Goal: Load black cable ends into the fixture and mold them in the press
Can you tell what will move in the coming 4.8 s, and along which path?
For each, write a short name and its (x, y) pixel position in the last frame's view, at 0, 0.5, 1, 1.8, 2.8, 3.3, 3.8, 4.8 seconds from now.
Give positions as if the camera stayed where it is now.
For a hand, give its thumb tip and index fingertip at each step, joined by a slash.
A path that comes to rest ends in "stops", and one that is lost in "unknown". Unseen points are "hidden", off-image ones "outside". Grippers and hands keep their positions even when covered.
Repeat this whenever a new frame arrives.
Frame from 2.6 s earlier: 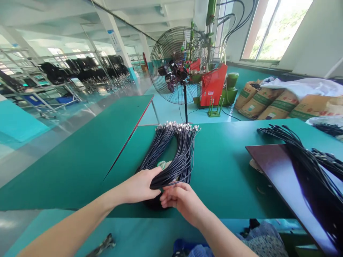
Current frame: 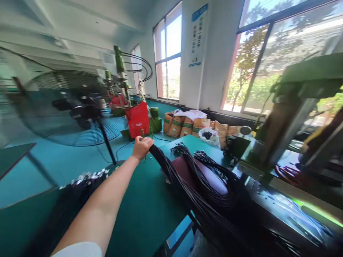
bundle of black cables with metal plugs: (201, 207) outside outside outside outside outside outside outside

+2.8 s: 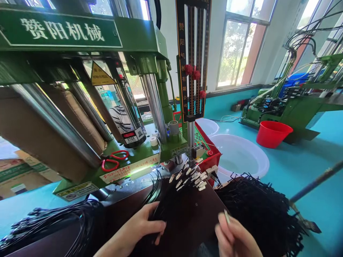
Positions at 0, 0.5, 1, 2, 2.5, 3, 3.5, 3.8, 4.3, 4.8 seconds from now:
bundle of black cables with metal plugs: (171, 200) (176, 210) (184, 223) (167, 236) outside outside (144, 250) (172, 213) (171, 210) (185, 206)
left hand: (167, 227)/(167, 222) (170, 237)/(172, 229) outside/(181, 235) outside/(172, 231) outside unknown

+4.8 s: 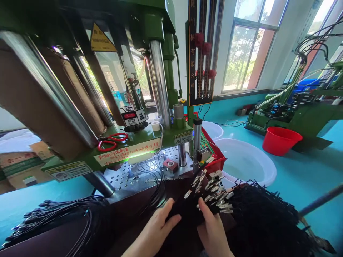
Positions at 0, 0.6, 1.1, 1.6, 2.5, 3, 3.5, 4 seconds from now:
bundle of black cables with metal plugs: (189, 208) (184, 208) (183, 210) (181, 210) (182, 203) (183, 209) (186, 215) (188, 214)
left hand: (179, 217)/(176, 201) (175, 215)/(177, 212) (174, 215)/(175, 210) (171, 207)/(170, 202) (178, 206)/(176, 209) (174, 198)/(171, 207) (173, 222)/(168, 231) (211, 176)/(214, 184)
right hand: (200, 198)/(199, 187) (197, 207)/(197, 191) (198, 216)/(197, 198) (204, 224)/(195, 231) (189, 199)/(192, 189) (193, 192)/(193, 187) (197, 196)/(195, 183) (187, 196)/(184, 203)

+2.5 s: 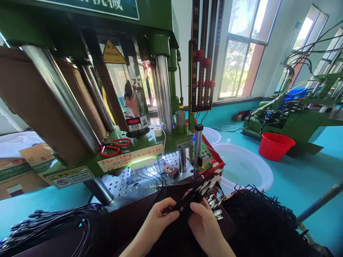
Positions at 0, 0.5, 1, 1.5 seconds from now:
bundle of black cables with metal plugs: (185, 208) (186, 215) (190, 221) (192, 218)
left hand: (181, 212)/(179, 215) (177, 204)/(174, 213) (176, 228)/(171, 238) (214, 180)/(216, 188)
right hand: (192, 205)/(195, 194) (196, 197)/(195, 192) (201, 201)/(198, 188) (191, 201)/(188, 207)

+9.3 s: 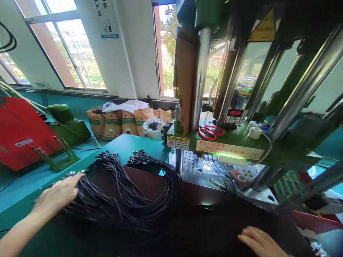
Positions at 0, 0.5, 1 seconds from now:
left hand: (73, 186)/(85, 177) (219, 188)/(215, 178) (216, 190)/(216, 184)

